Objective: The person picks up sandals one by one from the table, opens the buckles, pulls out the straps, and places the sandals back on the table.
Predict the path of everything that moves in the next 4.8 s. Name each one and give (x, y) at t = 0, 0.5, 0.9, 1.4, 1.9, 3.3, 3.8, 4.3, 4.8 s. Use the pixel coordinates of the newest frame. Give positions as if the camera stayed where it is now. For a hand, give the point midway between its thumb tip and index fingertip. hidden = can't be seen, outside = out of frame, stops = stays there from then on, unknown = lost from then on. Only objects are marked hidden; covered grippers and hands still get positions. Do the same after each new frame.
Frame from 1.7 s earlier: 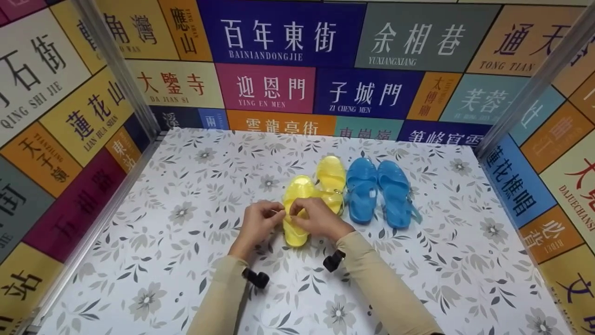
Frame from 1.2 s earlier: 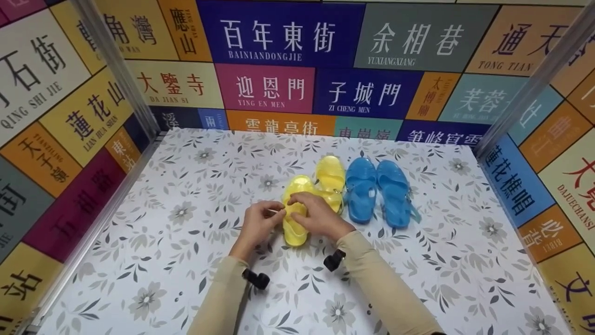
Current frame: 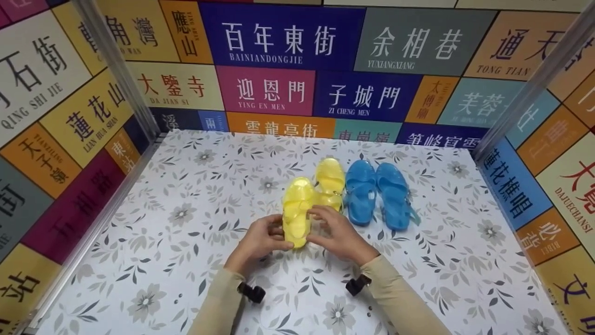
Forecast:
yellow jelly sandal: (297, 212) (299, 212) (298, 212) (298, 212) (295, 206) (296, 188) stops
left hand: (297, 225) (297, 228) (297, 229) (297, 228) (294, 222) (299, 202) (298, 201) (297, 207) (310, 226)
right hand: (313, 220) (310, 240) (307, 241) (304, 238) (303, 231) (303, 212) (303, 210) (310, 214) (325, 222)

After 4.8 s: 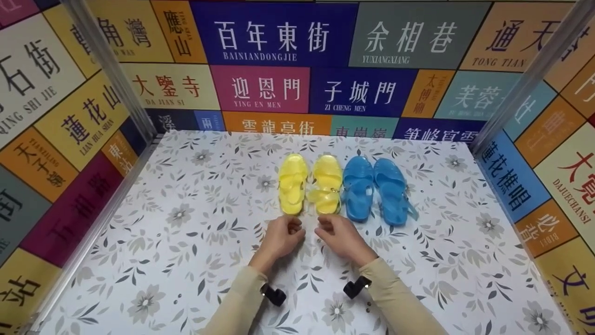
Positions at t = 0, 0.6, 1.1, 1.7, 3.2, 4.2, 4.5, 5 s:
yellow jelly sandal: (327, 185) (327, 185) (327, 185) (326, 187) (324, 207) stops
left hand: (308, 223) (321, 208) (328, 205) (330, 210) (324, 231) (327, 206) (342, 209) (339, 215)
right hand: (323, 219) (338, 209) (337, 210) (340, 209) (338, 234) (347, 223) stops

